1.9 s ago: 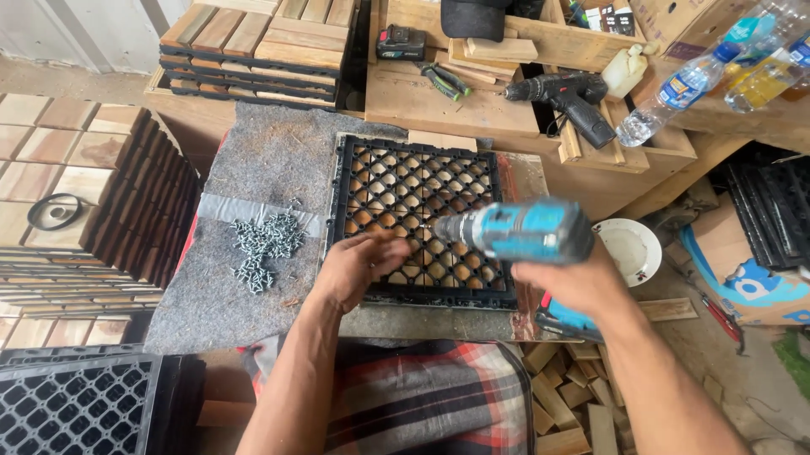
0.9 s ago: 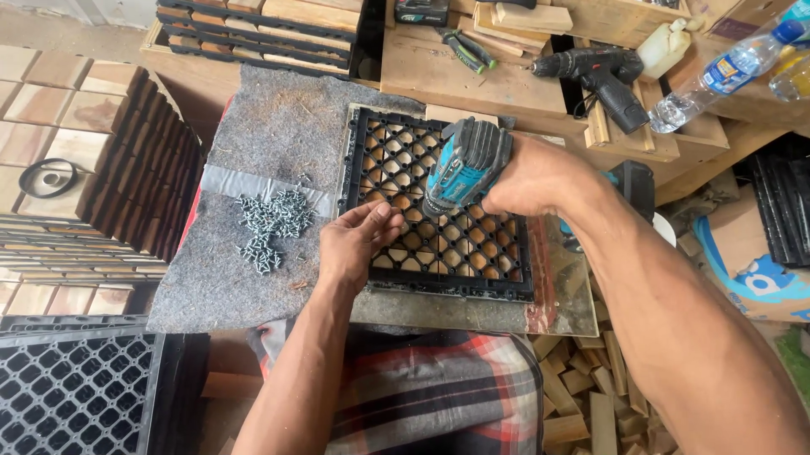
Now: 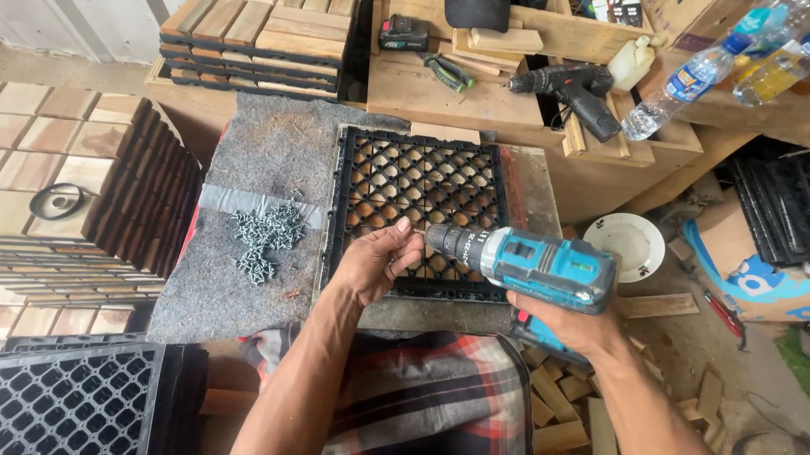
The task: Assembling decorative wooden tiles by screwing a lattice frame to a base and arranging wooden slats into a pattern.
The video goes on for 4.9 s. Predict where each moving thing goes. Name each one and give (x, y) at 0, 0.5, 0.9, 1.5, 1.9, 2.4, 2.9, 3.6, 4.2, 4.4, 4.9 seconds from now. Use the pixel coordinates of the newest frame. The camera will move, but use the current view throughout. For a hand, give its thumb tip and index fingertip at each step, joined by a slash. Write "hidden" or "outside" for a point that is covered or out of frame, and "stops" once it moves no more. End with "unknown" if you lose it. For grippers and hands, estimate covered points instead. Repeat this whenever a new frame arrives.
teal cordless drill: (542, 268) (561, 232) (529, 193) (499, 177) (486, 182) (568, 239) (575, 250) (554, 184) (533, 169) (529, 181) (600, 244)
small metal screw: (418, 231) (445, 243) (438, 222) hidden hidden hidden hidden hidden hidden hidden hidden
small metal screw: hidden hidden hidden hidden hidden (437, 212) (458, 229) (473, 215) hidden hidden hidden
left hand: (407, 221)/(415, 231) (392, 252)/(401, 224) (387, 246)/(390, 219) (403, 228)/(400, 222) (410, 227)/(403, 223) (428, 197)/(436, 209) (455, 208)/(459, 236) (456, 250)/(418, 204) (283, 232)/(240, 216) (267, 233)/(257, 230) (264, 235)/(257, 230)
right hand: (506, 294)/(516, 291) (550, 280)/(550, 246) (524, 238)/(535, 229) (512, 221)/(518, 217) (502, 229)/(505, 209) (530, 275)/(538, 273) (558, 279)/(557, 230) (550, 232)/(556, 222) (548, 213)/(558, 207) (552, 223)/(542, 213) (569, 279)/(582, 243)

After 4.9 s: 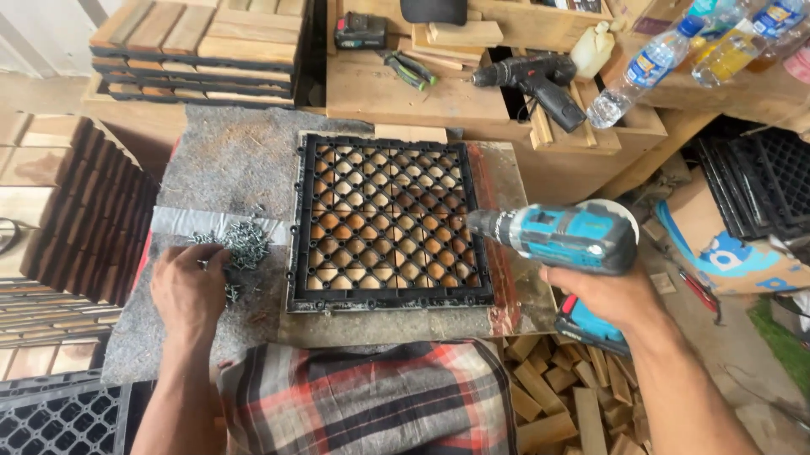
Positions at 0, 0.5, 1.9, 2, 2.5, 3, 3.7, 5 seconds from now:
teal cordless drill: (567, 239) (541, 257) (495, 160) (488, 159) (459, 129) (459, 149) (533, 245) (520, 268)
small metal screw: (202, 263) (375, 223) (408, 199) (406, 200) hidden hidden hidden hidden
small metal screw: hidden hidden hidden hidden hidden hidden (405, 209) (404, 230)
left hand: (227, 253)/(220, 248) (363, 218)/(360, 217) (374, 216)/(377, 201) (370, 216)/(374, 199) (369, 204)/(369, 200) (369, 203)/(373, 214) (382, 210)/(393, 206) (401, 214)/(408, 231)
right hand: (540, 277)/(550, 239) (502, 290)/(511, 268) (488, 207)/(497, 203) (487, 204)/(492, 198) (479, 177)/(480, 160) (471, 197)/(490, 180) (490, 273)/(509, 281) (502, 289)/(486, 232)

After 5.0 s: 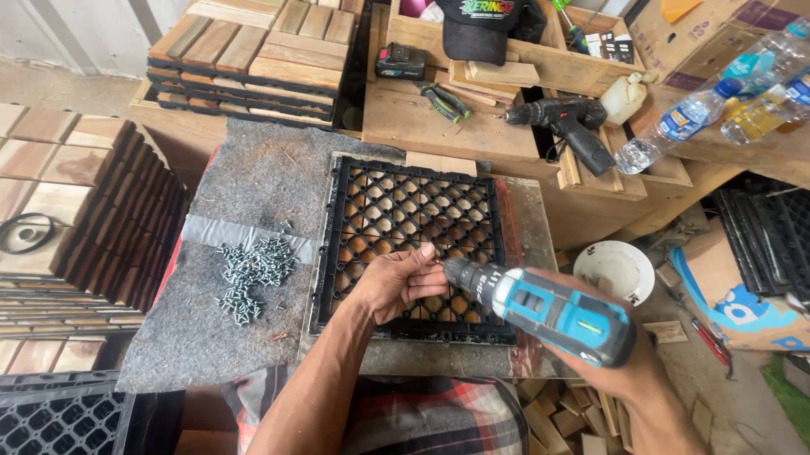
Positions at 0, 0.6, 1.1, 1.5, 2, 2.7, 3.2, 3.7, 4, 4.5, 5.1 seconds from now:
teal cordless drill: (557, 316) (516, 153) (515, 145) (517, 164) (536, 176) (547, 186) (543, 227) (551, 245) (545, 204) (507, 147) (469, 135)
small metal screw: (435, 262) (435, 196) (438, 200) (441, 204) hidden hidden (434, 242) (439, 249) (439, 229) hidden hidden
left hand: (434, 246)/(438, 263) (434, 264)/(397, 230) (435, 264)/(397, 228) (432, 251)/(400, 223) (437, 244)/(423, 223) (439, 240)/(420, 218) (438, 247)/(433, 234) (444, 253)/(441, 243) (457, 265)/(414, 199) (454, 265)/(415, 208) (330, 226)/(302, 204)
right hand: (535, 335)/(525, 276) (504, 207)/(511, 184) (503, 196)/(510, 178) (508, 211)/(513, 196) (520, 225)/(520, 213) (533, 234)/(534, 226) (530, 274)/(532, 265) (544, 289)/(537, 253) (536, 256)/(530, 227) (500, 198)/(507, 172) (489, 174)/(494, 159)

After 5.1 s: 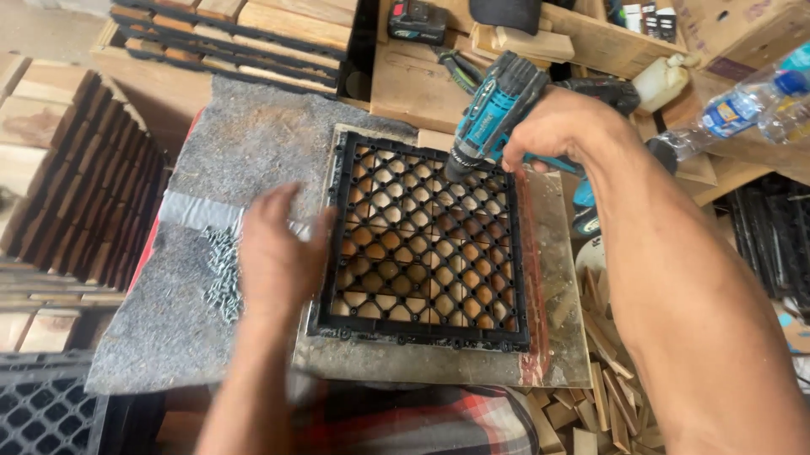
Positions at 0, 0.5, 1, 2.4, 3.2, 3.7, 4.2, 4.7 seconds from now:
teal cordless drill: (497, 116) (497, 126) (602, 220) (514, 164) (490, 143) (474, 152) (487, 153) (551, 256)
small metal screw: hidden hidden hidden hidden hidden hidden (370, 206) (399, 216)
left hand: (330, 214)/(299, 187) (250, 252)/(233, 251) (293, 224)/(278, 209) (420, 260)/(388, 215) (255, 260)/(220, 246) (230, 238)/(223, 243) (364, 204)/(356, 210) (387, 209)/(392, 211)
right hand: (518, 165)/(523, 146) (510, 185)/(517, 170) (543, 256)/(555, 250) (503, 220)/(515, 210) (502, 204)/(513, 189) (487, 206)/(502, 197) (492, 210)/(517, 208) (496, 290)/(510, 295)

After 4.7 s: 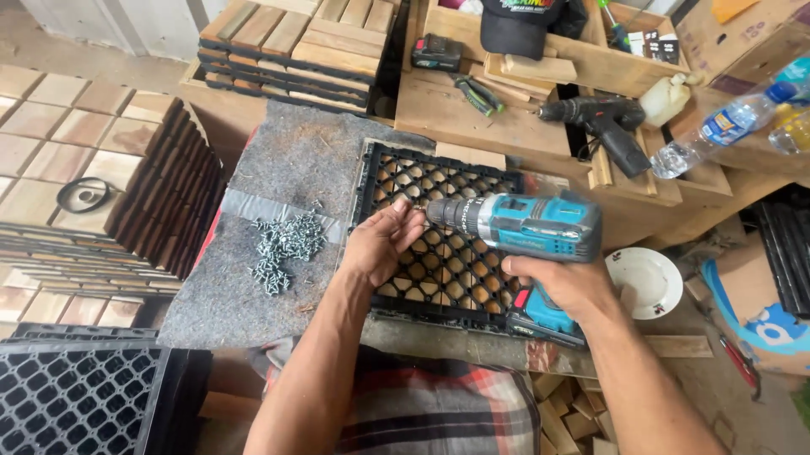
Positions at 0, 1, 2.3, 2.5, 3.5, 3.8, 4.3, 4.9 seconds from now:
teal cordless drill: (534, 226) (472, 154) (432, 161) (497, 230) (553, 423) stops
left hand: (404, 201)/(409, 206) (409, 234)/(378, 204) (408, 235)/(383, 208) (399, 236)/(384, 211) (373, 335)/(379, 251) (352, 323)/(385, 252) (348, 302)/(379, 249) (412, 371)/(431, 334)
right hand: (493, 262)/(505, 266) (476, 204)/(486, 194) (454, 207)/(456, 184) (476, 266)/(500, 227) (591, 384)/(608, 359) (499, 351)/(498, 273) (528, 334)/(489, 258) (520, 341)/(481, 265)

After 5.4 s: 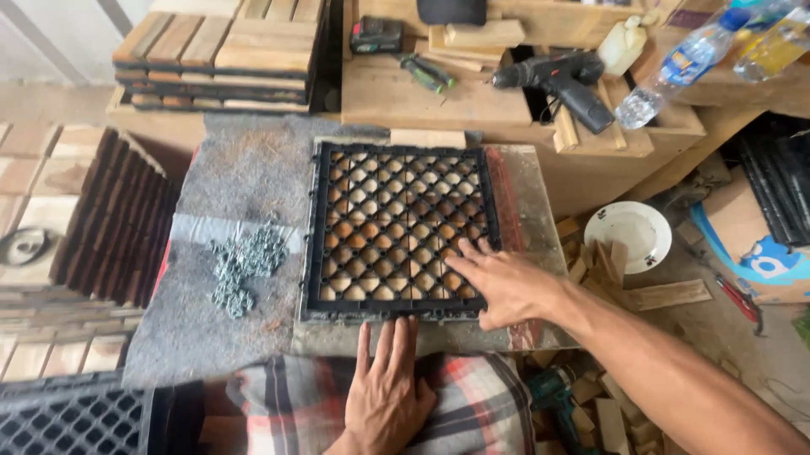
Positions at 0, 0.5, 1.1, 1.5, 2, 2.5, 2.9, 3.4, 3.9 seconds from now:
wooden slat tile with black lattice backing: (401, 227) (401, 227) (402, 220) (390, 170) (420, 140) (430, 94) (426, 98) (423, 192) (428, 211)
left hand: (419, 384)/(411, 319) (413, 380)/(392, 323) (393, 375)/(369, 316) (390, 369)/(366, 313) (391, 272)/(370, 247) (361, 107)/(291, 74) (360, 112)/(322, 86) (327, 171)/(328, 189) (330, 233)/(324, 211)
right hand: (495, 319)/(445, 255) (406, 331)/(368, 251) (391, 317)/(371, 253) (420, 214)/(395, 174) (403, 168)/(409, 127) (485, 90)/(583, 27) (476, 140)/(493, 141) (524, 210)/(520, 207) (542, 261)/(542, 236)

